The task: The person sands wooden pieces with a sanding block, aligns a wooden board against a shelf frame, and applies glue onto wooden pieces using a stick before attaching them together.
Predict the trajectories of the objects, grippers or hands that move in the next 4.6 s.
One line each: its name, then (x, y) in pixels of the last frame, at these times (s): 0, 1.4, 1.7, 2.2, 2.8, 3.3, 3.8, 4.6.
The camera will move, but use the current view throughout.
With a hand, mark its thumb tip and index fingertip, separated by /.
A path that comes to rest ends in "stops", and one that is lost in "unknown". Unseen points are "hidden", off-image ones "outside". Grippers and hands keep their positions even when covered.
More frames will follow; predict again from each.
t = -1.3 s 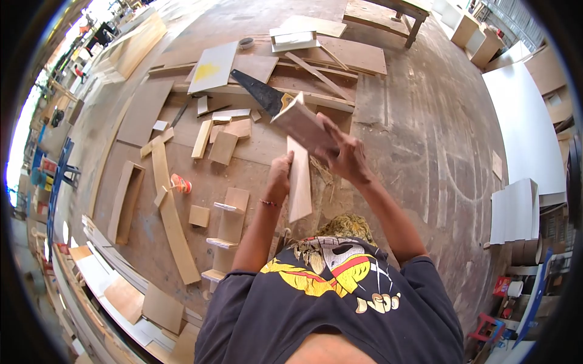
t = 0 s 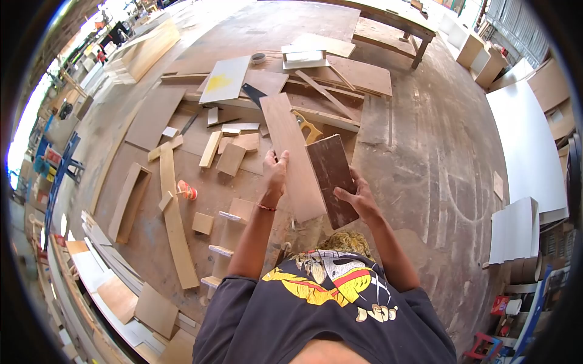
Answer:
dark brown sanding block: (333, 180) (350, 172) (333, 160) (329, 166) (320, 169) (321, 165) (346, 153) (332, 151)
plain plywood board: (293, 158) (326, 160) (330, 158) (334, 153) (334, 152) (335, 152) (331, 165) (342, 156)
left hand: (285, 150)/(286, 149) (312, 193)/(312, 183) (312, 193)/(314, 183) (315, 194)/(315, 187) (316, 195)/(319, 186) (312, 190)/(312, 187) (317, 183)/(316, 178) (322, 186)/(326, 178)
right hand: (334, 190)/(338, 167) (347, 178)/(360, 158) (340, 178)/(350, 147) (337, 185)/(348, 153) (332, 188)/(339, 154) (331, 183)/(343, 152) (349, 162)/(359, 134) (339, 173)/(354, 137)

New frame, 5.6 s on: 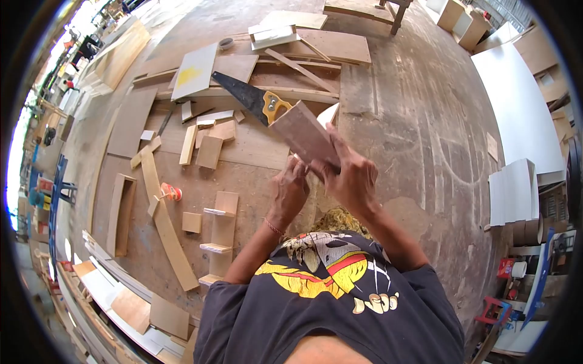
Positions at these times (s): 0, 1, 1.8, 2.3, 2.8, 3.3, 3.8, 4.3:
dark brown sanding block: (307, 138) (329, 120) (312, 144) (332, 121) (303, 161) (317, 135) (314, 128) (316, 114)
plain plywood board: (318, 130) (315, 143) (320, 133) (317, 143) (321, 137) (311, 146) (309, 142) (293, 138)
left hand: (302, 174)/(305, 163) (304, 177)/(308, 160) (301, 177)/(305, 164) (300, 182)/(305, 166) (305, 180)/(310, 171) (295, 183)/(299, 170) (293, 174)/(294, 163) (328, 162)/(278, 110)
right hand: (318, 163)/(331, 124) (332, 135)/(347, 108) (318, 167)/(335, 132) (335, 135)/(349, 106) (314, 185)/(327, 143) (323, 154)/(335, 122) (318, 143)/(330, 111) (314, 124)/(333, 91)

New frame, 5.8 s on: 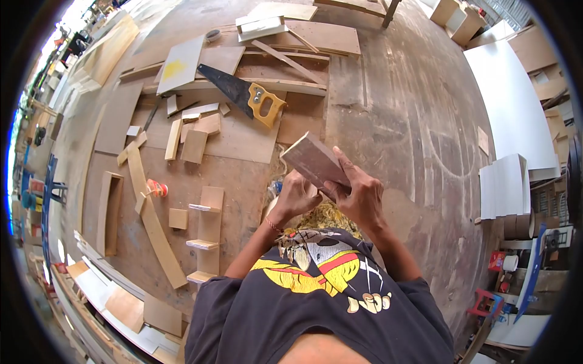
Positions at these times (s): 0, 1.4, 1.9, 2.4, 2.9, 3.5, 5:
dark brown sanding block: (316, 165) (311, 155) (307, 161) (306, 154) (303, 171) (304, 171) (231, 145)
plain plywood board: (312, 191) (306, 192) (296, 190) (302, 192) (300, 197) hidden (188, 249)
left hand: (318, 194)/(321, 170) (309, 200)/(309, 178) (305, 198)/(304, 174) (306, 202)/(302, 174) (307, 200)/(308, 179) (312, 199)/(313, 177) (153, 295)/(142, 278)
right hand: (330, 184)/(338, 148) (323, 174)/(331, 141) (316, 181)/(327, 147) (318, 172)/(327, 139) (315, 191)/(321, 157) (316, 187)/(323, 152) (232, 165)/(232, 159)

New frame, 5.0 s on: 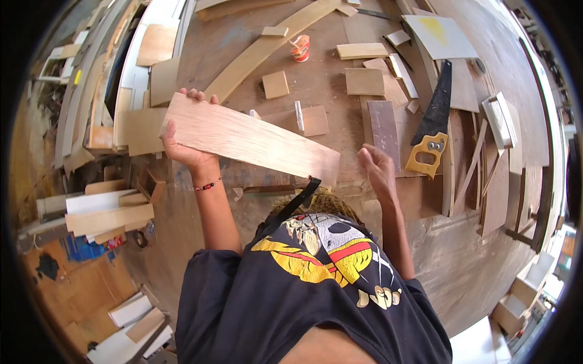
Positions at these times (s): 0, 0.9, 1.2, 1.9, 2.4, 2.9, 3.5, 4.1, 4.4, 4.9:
plain plywood board: (251, 139) (250, 173) (227, 166) (231, 158) (241, 156) (246, 138) (243, 128) stops
left hand: (170, 122)/(186, 90) (182, 202)/(174, 195) (158, 195)/(154, 184) (173, 170)/(170, 158) (180, 171)/(176, 159) (186, 158)/(182, 147) (186, 150)/(183, 140) stops
right hand: (363, 149)/(368, 143) (338, 153)/(339, 144) (324, 158)/(326, 154) (313, 161)/(327, 147) (326, 153)/(332, 142) (327, 125)/(333, 116) (321, 113)/(327, 104) stops

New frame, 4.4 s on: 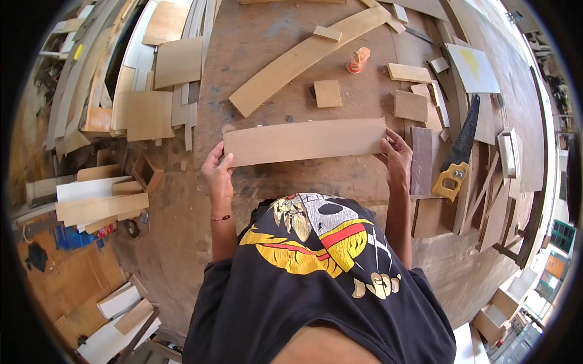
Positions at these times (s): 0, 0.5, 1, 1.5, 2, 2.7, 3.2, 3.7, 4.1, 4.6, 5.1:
plain plywood board: (305, 140) (306, 139) (307, 138) (317, 137) (308, 137) stops
left hand: (231, 155)/(224, 143) (227, 152)/(221, 139) (225, 150)/(221, 141) (218, 139)/(223, 137) (217, 125)/(232, 133) (221, 121)/(235, 130) stops
right hand: (383, 138)/(384, 129) (382, 139)/(384, 129) (392, 135)/(389, 130) (394, 130)/(380, 145) (382, 118)/(372, 134) (385, 114)/(374, 128) (392, 113)/(372, 127) (393, 111)/(374, 125) (389, 112)/(376, 126) (391, 112)/(377, 124) (389, 110)/(370, 125)

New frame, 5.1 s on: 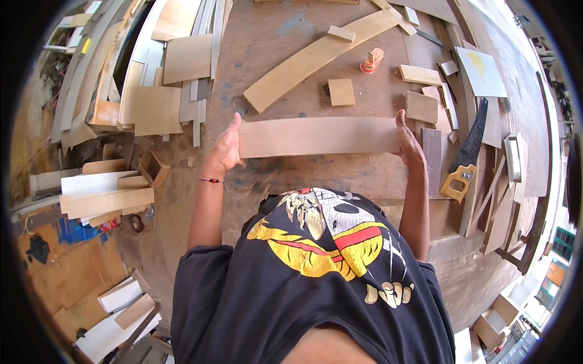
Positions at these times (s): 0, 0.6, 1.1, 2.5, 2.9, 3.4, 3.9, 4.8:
plain plywood board: (320, 136) (319, 136) (319, 135) (324, 146) (322, 150) (321, 152) (319, 174) (319, 174)
plywood shelf frame with dividers: hidden (319, 135) (319, 131) (325, 123) (324, 125) (323, 123) (326, 112) (322, 152)
right hand: (403, 111)/(384, 126) (412, 113)/(386, 132) (412, 111)/(388, 131) (412, 115)/(392, 130) (393, 128)/(391, 130) (394, 122)/(394, 123) (405, 111)/(403, 109) (404, 164)/(411, 155)

